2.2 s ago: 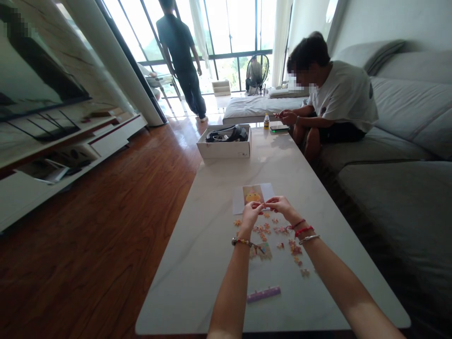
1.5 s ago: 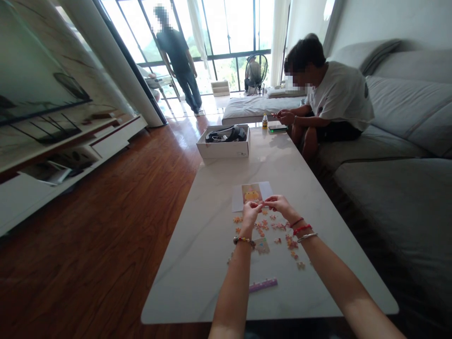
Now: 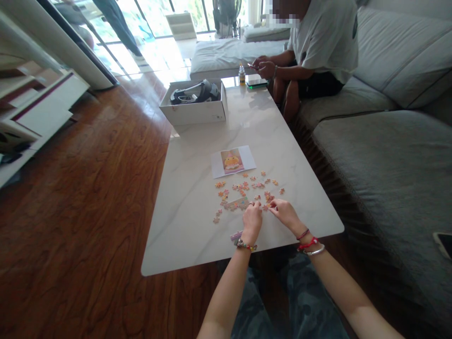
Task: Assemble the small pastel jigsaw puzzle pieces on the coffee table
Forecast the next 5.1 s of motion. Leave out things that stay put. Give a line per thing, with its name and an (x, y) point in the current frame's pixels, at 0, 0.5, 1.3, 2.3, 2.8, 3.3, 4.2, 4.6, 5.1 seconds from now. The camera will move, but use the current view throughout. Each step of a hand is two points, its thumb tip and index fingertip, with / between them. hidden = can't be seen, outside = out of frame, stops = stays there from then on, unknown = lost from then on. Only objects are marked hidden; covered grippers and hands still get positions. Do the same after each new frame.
left hand: (260, 209)/(261, 207) (265, 208)/(265, 209) (259, 208)/(261, 205) (266, 223)/(266, 211) stops

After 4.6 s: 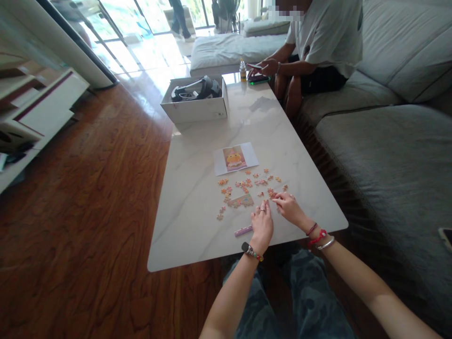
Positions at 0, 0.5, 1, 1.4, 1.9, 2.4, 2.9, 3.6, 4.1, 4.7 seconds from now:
right hand: (278, 204)/(272, 202) (274, 208)/(269, 207) (269, 199)/(269, 200) (269, 196)/(269, 197) (268, 190)/(268, 190) (273, 199)/(272, 199) (271, 196)/(270, 195) (269, 196)/(266, 195) (268, 199)/(265, 199) (280, 192)/(277, 188)

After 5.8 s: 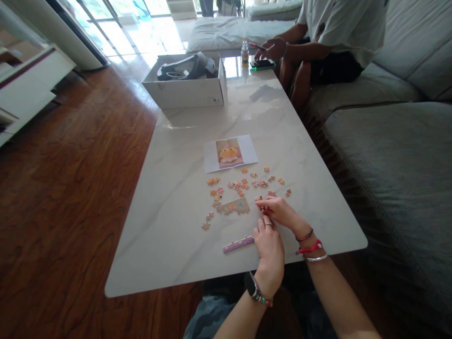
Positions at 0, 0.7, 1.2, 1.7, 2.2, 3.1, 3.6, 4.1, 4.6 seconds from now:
right hand: (266, 209)/(256, 208) (267, 209)/(263, 213) (265, 211)/(265, 217) (267, 211)/(264, 210) (266, 212)/(264, 213) (273, 197)/(272, 196) (278, 194)/(275, 194) (270, 205)/(264, 206) (267, 208)/(263, 213)

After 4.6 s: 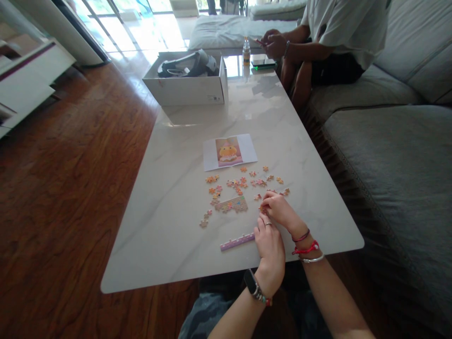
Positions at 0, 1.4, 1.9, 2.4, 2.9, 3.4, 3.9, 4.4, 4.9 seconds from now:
small pink joined puzzle section: hidden hidden (261, 212) (258, 213) (250, 220) stops
pastel puzzle piece: hidden hidden hidden hidden hidden (227, 200) (227, 160) (223, 159) (221, 159)
left hand: (269, 229)/(268, 214) (268, 227)/(267, 213) (267, 228)/(266, 212) (265, 230)/(260, 215) (259, 225)/(252, 214) (226, 201)/(229, 200) (227, 160)/(230, 160) (223, 160)/(226, 161) (221, 161)/(224, 162)
right hand: (265, 207)/(261, 211) (267, 213)/(264, 215) (266, 212)/(266, 216) (279, 202)/(274, 203) (277, 205)/(271, 202) (253, 223)/(251, 220) (247, 161)/(245, 157) (246, 164)/(245, 163) (246, 163)/(243, 163)

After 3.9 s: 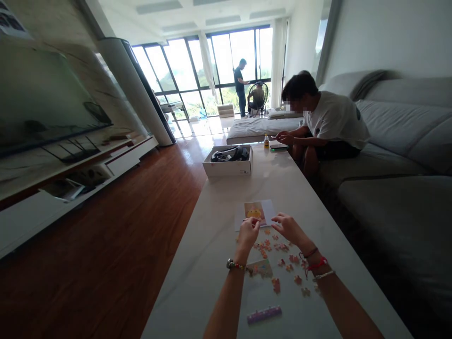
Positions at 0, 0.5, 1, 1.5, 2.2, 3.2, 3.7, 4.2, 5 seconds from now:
pastel puzzle piece: (258, 222) (255, 222) (254, 222) (253, 223) (257, 259) (266, 283) (260, 235) (259, 234) (272, 267)
peach puzzle piece: (273, 222) (273, 224) (272, 223) (272, 223) (283, 254) (299, 272) hidden hidden hidden
left hand: (258, 223)/(259, 223) (255, 223)/(257, 223) (254, 224)/(255, 224) (253, 225)/(255, 224) (257, 260)/(260, 260) (266, 286)/(269, 286) (260, 237)/(262, 237) (260, 237)/(262, 238) (273, 271)/(272, 266)
right hand: (273, 225)/(271, 221) (272, 227)/(271, 226) (272, 226)/(270, 226) (273, 227)/(271, 226) (284, 255)/(282, 254) (301, 279)/(297, 272) (283, 232)/(279, 231) (283, 233)/(280, 232) (297, 268)/(291, 260)

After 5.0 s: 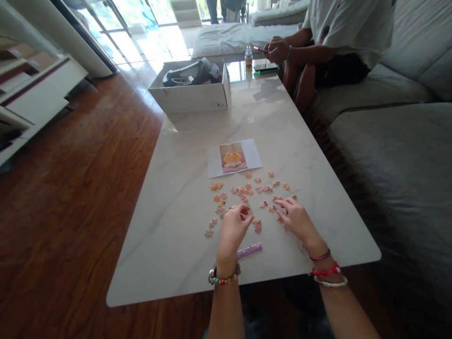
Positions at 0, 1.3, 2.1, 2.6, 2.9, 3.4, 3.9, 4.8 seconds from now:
pink puzzle piece: (281, 221) (281, 221) (281, 221) (281, 221) (281, 221) (280, 218) (265, 226) (265, 226)
pastel puzzle piece: (251, 214) (256, 222) (255, 223) (253, 223) hidden hidden hidden hidden
left hand: (252, 218)/(252, 213) (258, 229)/(255, 229) (259, 228)/(255, 229) (257, 227)/(253, 226) (261, 226)/(257, 225) (261, 226)/(257, 226) (256, 229)/(262, 224) (256, 224)/(257, 218)
right hand: (279, 211)/(273, 204) (264, 218)/(258, 220) (265, 215)/(257, 214) (268, 214)/(262, 211) (285, 206)/(282, 204) (282, 218)/(279, 220) (266, 228)/(263, 229) (267, 232)/(265, 228)

